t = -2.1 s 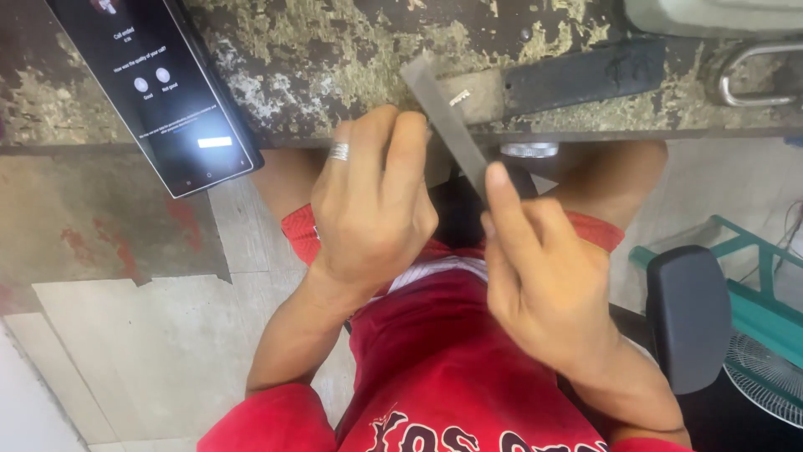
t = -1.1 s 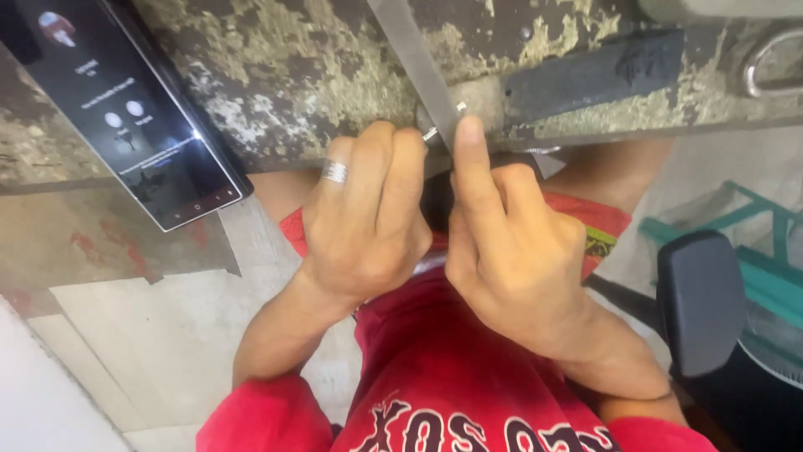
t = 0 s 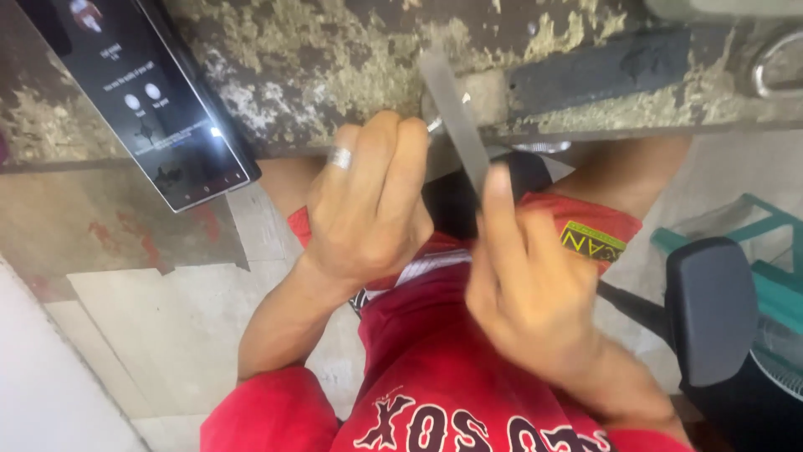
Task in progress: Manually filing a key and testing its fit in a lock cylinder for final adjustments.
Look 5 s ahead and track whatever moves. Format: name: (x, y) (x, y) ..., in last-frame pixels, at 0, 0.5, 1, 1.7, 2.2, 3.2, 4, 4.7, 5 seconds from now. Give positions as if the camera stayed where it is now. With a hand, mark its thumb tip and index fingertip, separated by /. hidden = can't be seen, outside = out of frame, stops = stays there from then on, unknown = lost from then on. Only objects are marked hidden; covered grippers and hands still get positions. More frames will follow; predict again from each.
flat metal file with black handle: (470, 148) (458, 105) (464, 155) (459, 116) (462, 162) (478, 122) (484, 133) (468, 159) (472, 173)
left hand: (370, 162)/(412, 130) (372, 159)/(410, 129) (369, 157)/(409, 135) (371, 158)/(410, 129) (371, 161)/(413, 134) (402, 137)/(416, 117) (429, 138)/(421, 114) (398, 153)/(422, 136) (384, 160)/(419, 165)
right hand: (488, 223)/(499, 174) (487, 188)/(492, 139) (481, 226)/(495, 187) (481, 198)/(491, 148) (482, 228)/(490, 191) (494, 190)/(509, 152) (502, 199)/(518, 163) (493, 226)/(500, 182) (499, 238)/(505, 199)

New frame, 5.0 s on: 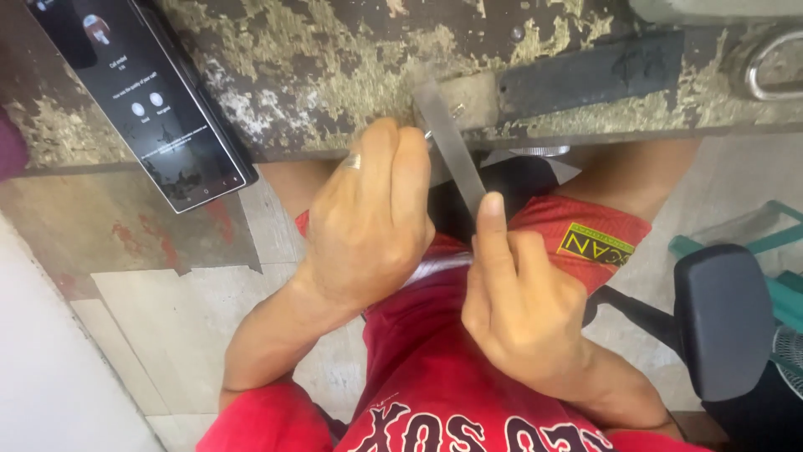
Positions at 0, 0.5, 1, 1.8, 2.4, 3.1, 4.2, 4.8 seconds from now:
flat metal file with black handle: (464, 176) (451, 101) (465, 175) (460, 106) (465, 103) (486, 118) (470, 70) (478, 175)
small metal key: (429, 134) (437, 127) (428, 133) (435, 130) (434, 136) (446, 123) (460, 119) (477, 103)
left hand: (369, 163)/(408, 168) (389, 160)/(417, 143) (372, 165)/(410, 147) (373, 167)/(415, 154) (406, 153)/(409, 172) (419, 130)/(427, 128) (406, 172)/(430, 126) (393, 172)/(430, 126)
right hand: (491, 242)/(495, 202) (481, 186)/(482, 128) (488, 242)/(493, 200) (480, 184)/(491, 132) (485, 174)/(496, 134) (504, 191)/(520, 146) (497, 153)/(502, 92) (500, 246)/(511, 203)

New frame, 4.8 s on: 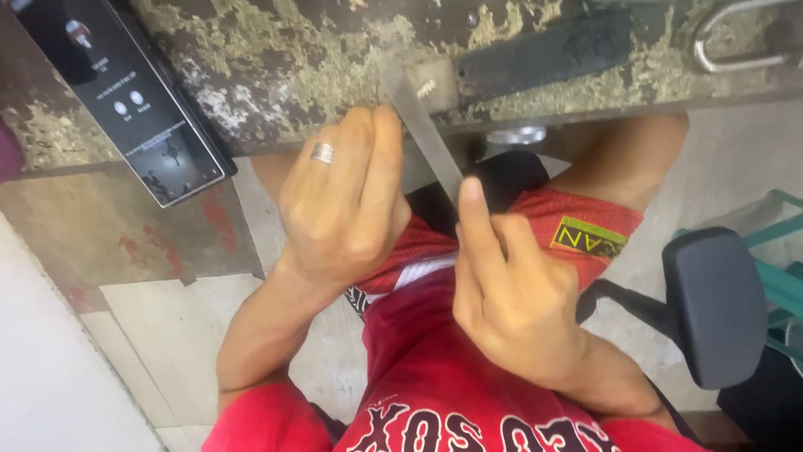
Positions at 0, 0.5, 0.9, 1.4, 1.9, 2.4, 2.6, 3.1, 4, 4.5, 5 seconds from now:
flat metal file with black handle: (442, 163) (430, 100) (429, 92) (430, 69) (440, 140) (436, 117) (445, 65) (440, 61) (432, 68) (441, 61) (462, 120)
small metal key: (424, 90) (404, 108) (406, 108) (407, 110) (398, 115) (406, 118) (411, 110) (411, 108) (411, 109) (416, 112) (412, 106)
left hand: (348, 156)/(386, 115) (358, 164)/(385, 113) (352, 164)/(385, 116) (358, 149)/(388, 118) (355, 154)/(382, 115) (373, 144)/(386, 119) (355, 154)/(386, 122) (355, 157)/(385, 120) (390, 122)/(389, 117) (391, 146)/(389, 122) (383, 129)/(384, 133)
right hand: (469, 231)/(471, 187) (463, 180)/(462, 124) (460, 169)/(457, 108) (467, 148)/(460, 88) (473, 218)/(469, 170) (475, 193)/(468, 143) (472, 132)/(472, 80) (470, 129)/(469, 79) (469, 142)/(462, 87) (469, 124)/(469, 76) (490, 187)/(494, 149)

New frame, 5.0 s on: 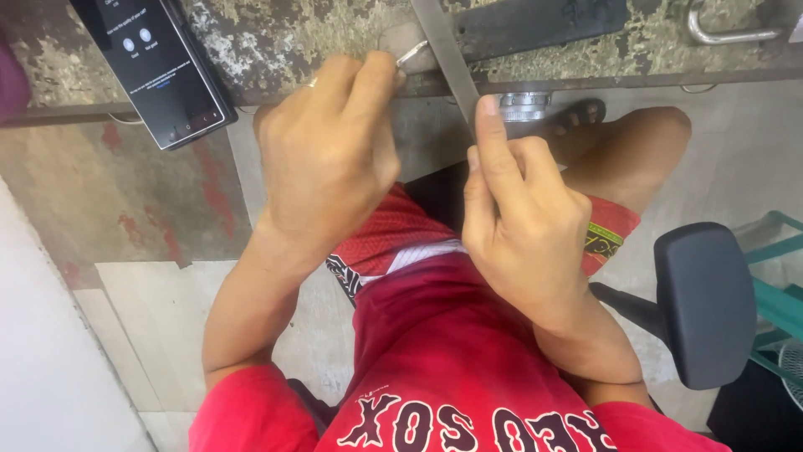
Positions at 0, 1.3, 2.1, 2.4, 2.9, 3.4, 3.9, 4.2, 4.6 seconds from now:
flat metal file with black handle: (458, 78) (444, 119) (441, 120) (437, 93) (445, 120) (437, 42) (445, 26) (443, 72) (439, 108)
small metal key: (409, 55) (420, 37) (422, 39) (402, 64) (423, 38) (403, 52) (411, 52) (404, 54) (425, 36)
left hand: (380, 78)/(381, 80) (363, 83)/(384, 59) (335, 91)/(383, 63) (340, 100)/(383, 74) (357, 81)/(384, 62) (340, 93)/(380, 62) (346, 96)/(385, 65) (356, 87)/(386, 63) (372, 73)/(385, 58)
right hand: (483, 150)/(487, 105) (473, 189)/(468, 139) (466, 186)/(466, 139) (464, 169)/(467, 117) (467, 187)/(470, 138) (458, 114)/(463, 59) (468, 102)/(471, 45) (466, 145)/(470, 94) (459, 164)/(464, 115)

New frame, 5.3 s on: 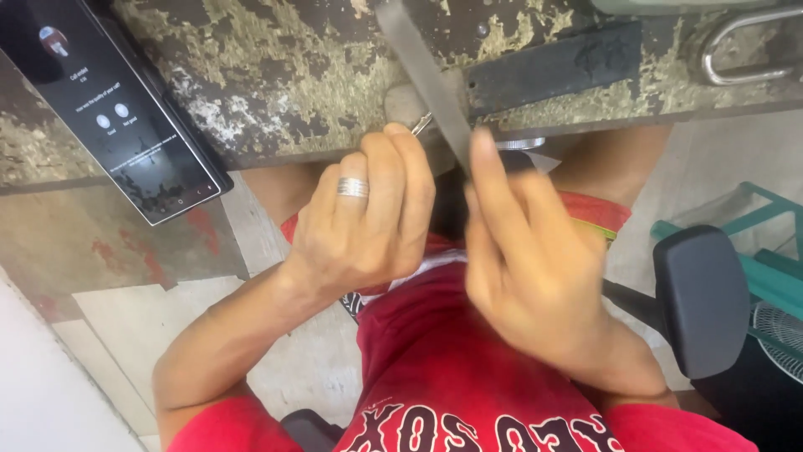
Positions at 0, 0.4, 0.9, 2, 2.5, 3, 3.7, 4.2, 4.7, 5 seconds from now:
flat metal file with black handle: (448, 113) (455, 75) hidden (604, 144) stops
small metal key: (419, 126) (426, 123) (408, 138) outside outside (639, 328) (584, 290) (579, 274) (578, 285) (575, 294)
silver long-shackle padlock: (768, 48) (768, 48) (768, 48) (774, 101) (706, 243) (562, 280) (536, 258) (532, 255) (531, 266) (538, 273)
left hand: (398, 139)/(397, 128) (395, 141)/(393, 134) (396, 163)/(400, 166) (785, 109)/outside (743, 245)/(797, 224) (633, 268)/(605, 271) (590, 239)/(564, 244) (585, 235)/(562, 246) (567, 260)/(567, 259) (600, 257)/(570, 273)
right hand: (477, 187)/(481, 142) (485, 144)/(489, 96) (509, 101)/(528, 12) outside outside (663, 341)/(651, 315) (604, 299)/(610, 285) (594, 281)/(603, 272) (580, 300)/(615, 273) (589, 310)/(615, 298)

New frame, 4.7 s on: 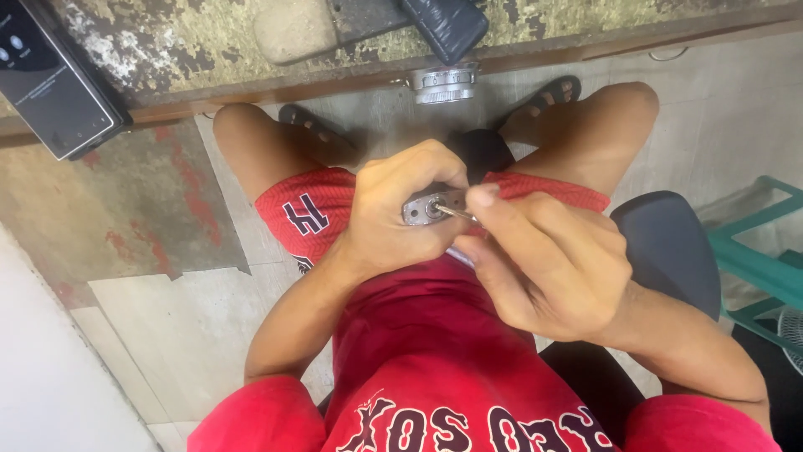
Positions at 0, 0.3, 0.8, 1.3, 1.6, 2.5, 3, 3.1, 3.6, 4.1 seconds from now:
small metal key: (457, 212) (456, 223) (464, 223) (443, 213) (434, 210) (424, 211) (441, 219) (443, 222) (445, 217) (425, 221)
silver long-shackle padlock: (433, 207) (430, 209) (451, 213) (425, 211) (420, 209) (410, 213) (423, 221) (424, 223) (396, 216) (415, 218)
left hand: (468, 200)/(458, 193) (489, 189)/(455, 204) (506, 194)/(473, 207) (462, 187)/(439, 203) (455, 198)/(437, 201) (451, 212)/(432, 209) (430, 215)/(436, 213) (433, 220)/(436, 217) (433, 198)/(410, 212) (436, 213)/(419, 207)
right hand: (467, 232)/(484, 195) (473, 241)/(492, 225) (476, 228)/(481, 224) (456, 220)/(454, 216) (449, 217)/(446, 208) (451, 212)/(434, 203) (437, 225)/(463, 230) (441, 225)/(469, 240) (465, 223)/(462, 220) (431, 229)/(436, 229)

